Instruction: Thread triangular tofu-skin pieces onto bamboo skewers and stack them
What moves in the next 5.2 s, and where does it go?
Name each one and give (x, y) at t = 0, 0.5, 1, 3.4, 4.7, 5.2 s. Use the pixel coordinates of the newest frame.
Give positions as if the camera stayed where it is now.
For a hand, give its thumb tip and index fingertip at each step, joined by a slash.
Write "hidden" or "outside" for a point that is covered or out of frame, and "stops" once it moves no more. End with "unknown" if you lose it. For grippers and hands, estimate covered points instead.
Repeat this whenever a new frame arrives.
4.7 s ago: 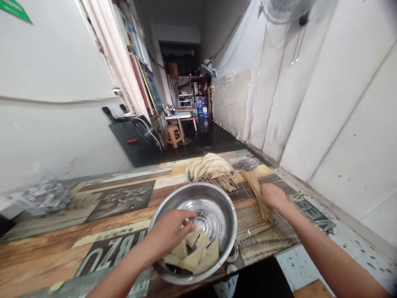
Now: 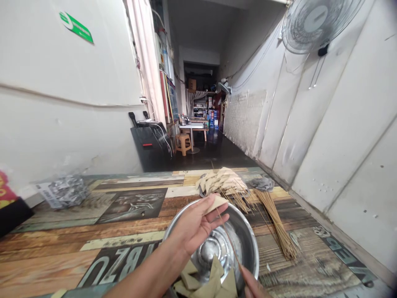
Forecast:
triangular tofu-skin piece: (216, 203) (222, 208) (234, 222) hidden hidden hidden
triangular tofu-skin piece: hidden hidden hidden (213, 207) (218, 210) (220, 215)
left hand: (213, 199)/(214, 197) (219, 203)/(221, 201) (230, 217)/(234, 215) (211, 204)/(211, 201) (214, 205)/(218, 203) (217, 209)/(220, 210)

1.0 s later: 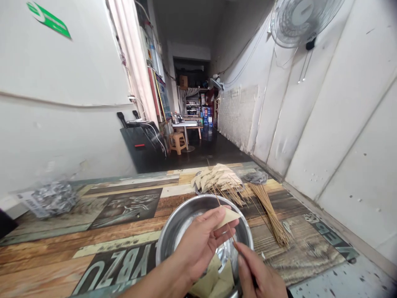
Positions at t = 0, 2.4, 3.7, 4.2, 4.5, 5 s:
triangular tofu-skin piece: (228, 217) hidden hidden hidden hidden (236, 242)
triangular tofu-skin piece: hidden (208, 203) (212, 207) (215, 211) (217, 214) (227, 223)
left hand: (224, 212)/(228, 210) (205, 201)/(205, 198) (208, 201)/(212, 200) (211, 206)/(214, 206) (213, 209)/(217, 211) (224, 218)/(227, 220)

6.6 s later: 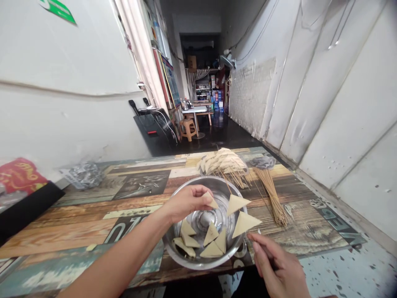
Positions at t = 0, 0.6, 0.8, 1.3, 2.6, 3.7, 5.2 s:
bamboo skewer: (239, 212) (233, 214) (236, 214) (239, 214) (228, 218) (229, 217) hidden
triangular tofu-skin piece: (244, 223) (240, 226) (243, 227) (245, 226) (236, 232) (235, 230) hidden
triangular tofu-skin piece: (236, 204) (231, 206) (234, 207) (236, 206) (226, 214) (226, 210) hidden
triangular tofu-skin piece: (212, 202) (201, 194) (207, 207) (207, 203) (209, 183) (215, 184) (223, 192)
left hand: (214, 201)/(213, 199) (208, 197)/(210, 196) (208, 201)/(210, 201) (209, 208)/(204, 202) (206, 181)/(210, 181) (212, 183)/(216, 185) (223, 188)/(226, 191)
right hand: (255, 248)/(247, 239) (251, 250)/(243, 241) (253, 252)/(245, 242) (256, 252)/(248, 242) (247, 254)/(239, 244) (245, 254)/(238, 242) unknown

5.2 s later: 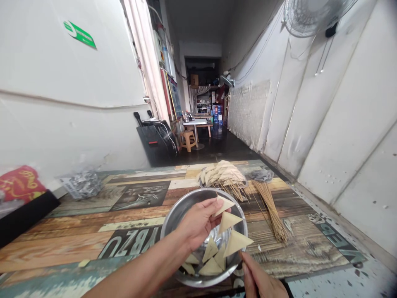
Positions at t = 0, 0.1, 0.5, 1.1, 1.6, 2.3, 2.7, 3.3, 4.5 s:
bamboo skewer: hidden (231, 228) (239, 225) (219, 217) (218, 217) (220, 190) hidden hidden (255, 169)
triangular tofu-skin piece: hidden (237, 242) (245, 239) (224, 226) (223, 226) (225, 196) hidden hidden (254, 168)
triangular tofu-skin piece: hidden (228, 221) (236, 218) (214, 212) (213, 213) (215, 185) hidden hidden (252, 162)
triangular tofu-skin piece: (224, 204) (224, 205) (229, 203) (208, 200) (206, 199) (207, 177) hidden hidden (249, 158)
left hand: (223, 201)/(227, 203) (220, 198)/(226, 201) (218, 220)/(221, 217) (210, 196)/(213, 200) (210, 200)/(209, 204) (202, 197)/(206, 201) (197, 215)/(203, 212) (185, 212)/(192, 211) (242, 175)/(237, 182)

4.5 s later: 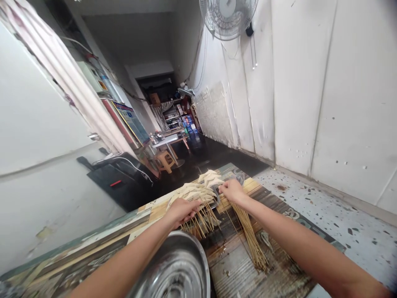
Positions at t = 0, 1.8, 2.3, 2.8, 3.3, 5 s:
triangular tofu-skin piece: hidden hidden hidden outside outside (132, 257)
right hand: (220, 187)/(220, 193) (199, 192)/(202, 194) (199, 195)/(206, 197) (238, 213)/(244, 211) (232, 202)/(234, 203) unknown

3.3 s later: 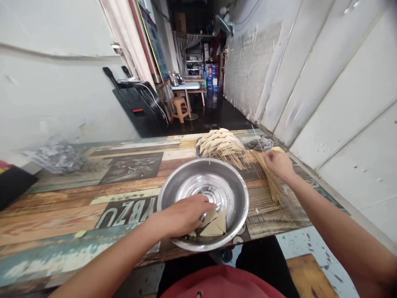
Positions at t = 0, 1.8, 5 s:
triangular tofu-skin piece: (210, 216) (203, 157) (209, 170)
left hand: (202, 223)/(217, 210) (202, 155)/(205, 150) (207, 169)/(212, 171)

